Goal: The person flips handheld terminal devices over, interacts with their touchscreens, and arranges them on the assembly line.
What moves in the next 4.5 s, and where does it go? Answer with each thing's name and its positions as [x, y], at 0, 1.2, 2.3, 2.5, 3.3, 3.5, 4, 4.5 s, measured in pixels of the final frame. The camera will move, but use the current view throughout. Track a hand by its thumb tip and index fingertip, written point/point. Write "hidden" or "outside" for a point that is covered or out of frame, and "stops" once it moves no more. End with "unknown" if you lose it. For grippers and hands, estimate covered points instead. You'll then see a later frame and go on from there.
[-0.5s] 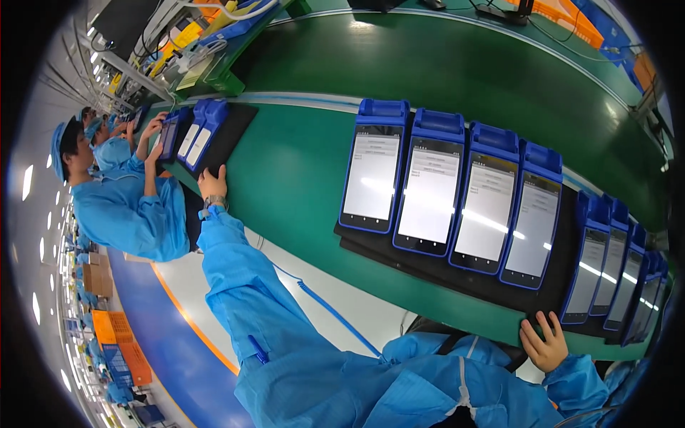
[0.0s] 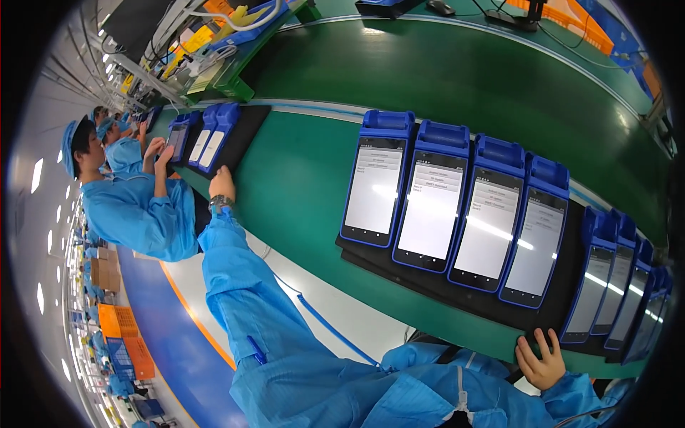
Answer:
blue handheld terminal: [202, 139] [271, 146] [260, 160] stops
blue handheld terminal: [216, 140] [310, 175] stops
black foam mat: [234, 142] [287, 196] stops
blue plastic bin of small parts: hidden hidden [597, 337] [598, 344] [518, 209] [280, 124] [208, 162] [208, 153]
left hand: [225, 175]/[225, 170] [280, 161]/[282, 150] [361, 180]/[360, 144] [555, 324]/[593, 315] [493, 192]/[502, 169] [262, 137]/[249, 119] [203, 172]/[196, 170] [200, 161]/[195, 160]
right hand: [524, 359]/[521, 351] [523, 355]/[518, 343] [586, 387]/[590, 388] [578, 394]/[586, 391] [526, 354]/[519, 338] [525, 355]/[520, 342] [522, 364]/[511, 354] [512, 376]/[507, 363]

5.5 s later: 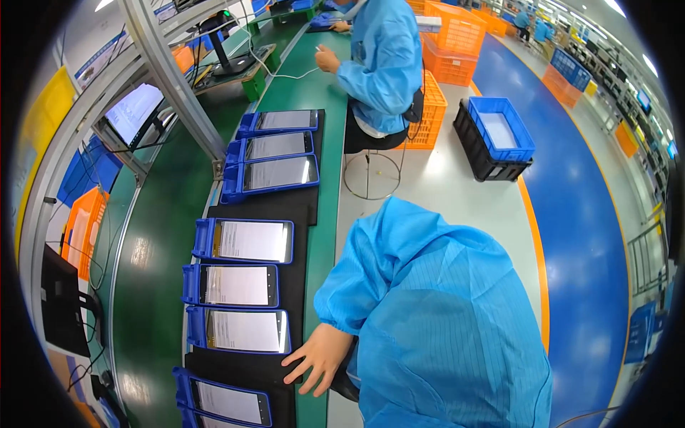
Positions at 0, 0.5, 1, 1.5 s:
blue handheld terminal: outside outside [271, 367] [269, 381]
left hand: [208, 392]/[195, 384] outside [254, 399]/[255, 363] [268, 404]/[256, 405]
right hand: [326, 374]/[320, 394] [328, 382]/[305, 390] [274, 371]/[236, 334] [279, 373]/[248, 352]

